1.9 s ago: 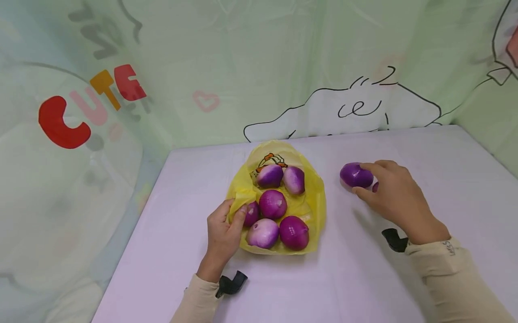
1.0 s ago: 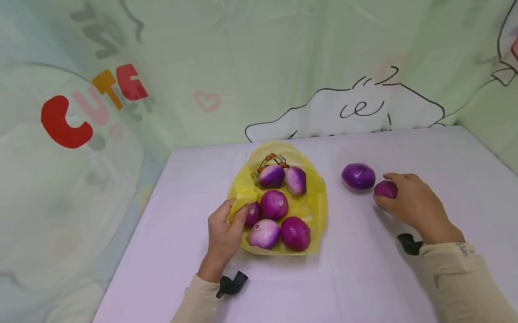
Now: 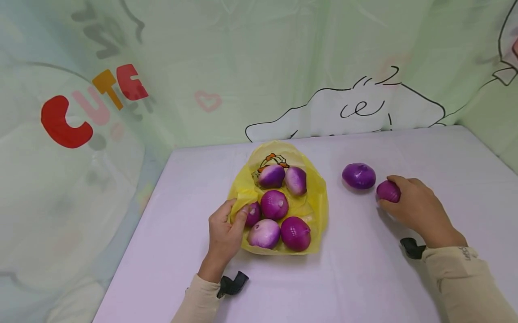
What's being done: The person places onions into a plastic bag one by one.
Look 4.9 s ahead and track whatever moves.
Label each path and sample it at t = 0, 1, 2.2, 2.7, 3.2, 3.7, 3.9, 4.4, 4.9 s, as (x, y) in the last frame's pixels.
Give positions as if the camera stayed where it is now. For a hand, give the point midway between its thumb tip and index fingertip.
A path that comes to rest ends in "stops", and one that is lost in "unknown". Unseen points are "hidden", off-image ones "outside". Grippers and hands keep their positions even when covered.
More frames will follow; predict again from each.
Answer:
magenta onion: (388, 192) (377, 186) (347, 177) (328, 177) (310, 180) (299, 184) (296, 187) (289, 190) (283, 194)
right hand: (397, 190) (383, 183) (352, 175) (332, 176) (316, 181) (306, 185) (302, 186) (295, 190) (289, 192)

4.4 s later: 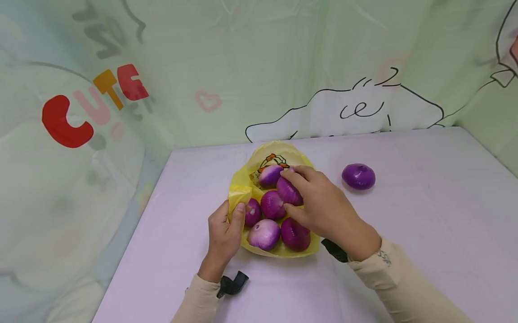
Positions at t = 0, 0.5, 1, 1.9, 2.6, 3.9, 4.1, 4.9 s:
magenta onion: (290, 190) (283, 194) (273, 200) (269, 204) (272, 209) stops
right hand: (295, 190) (289, 192) (279, 198) (276, 203) (282, 199) (356, 164) (359, 167) (359, 172)

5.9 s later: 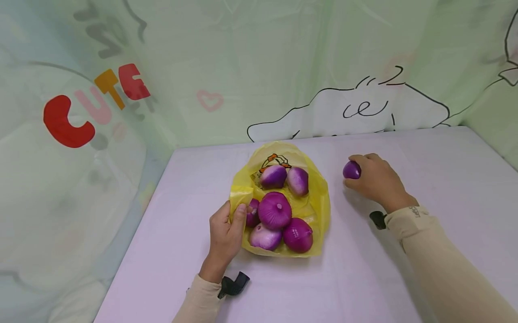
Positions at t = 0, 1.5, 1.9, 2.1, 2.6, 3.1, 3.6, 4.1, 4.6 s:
dark purple onion: (354, 170) (329, 167) (317, 170) (311, 174) (299, 181) (290, 187) (289, 190) hidden hidden
right hand: (359, 171) (332, 166) (320, 170) (314, 174) (303, 181) (295, 187) (296, 189) (296, 190) (300, 186)

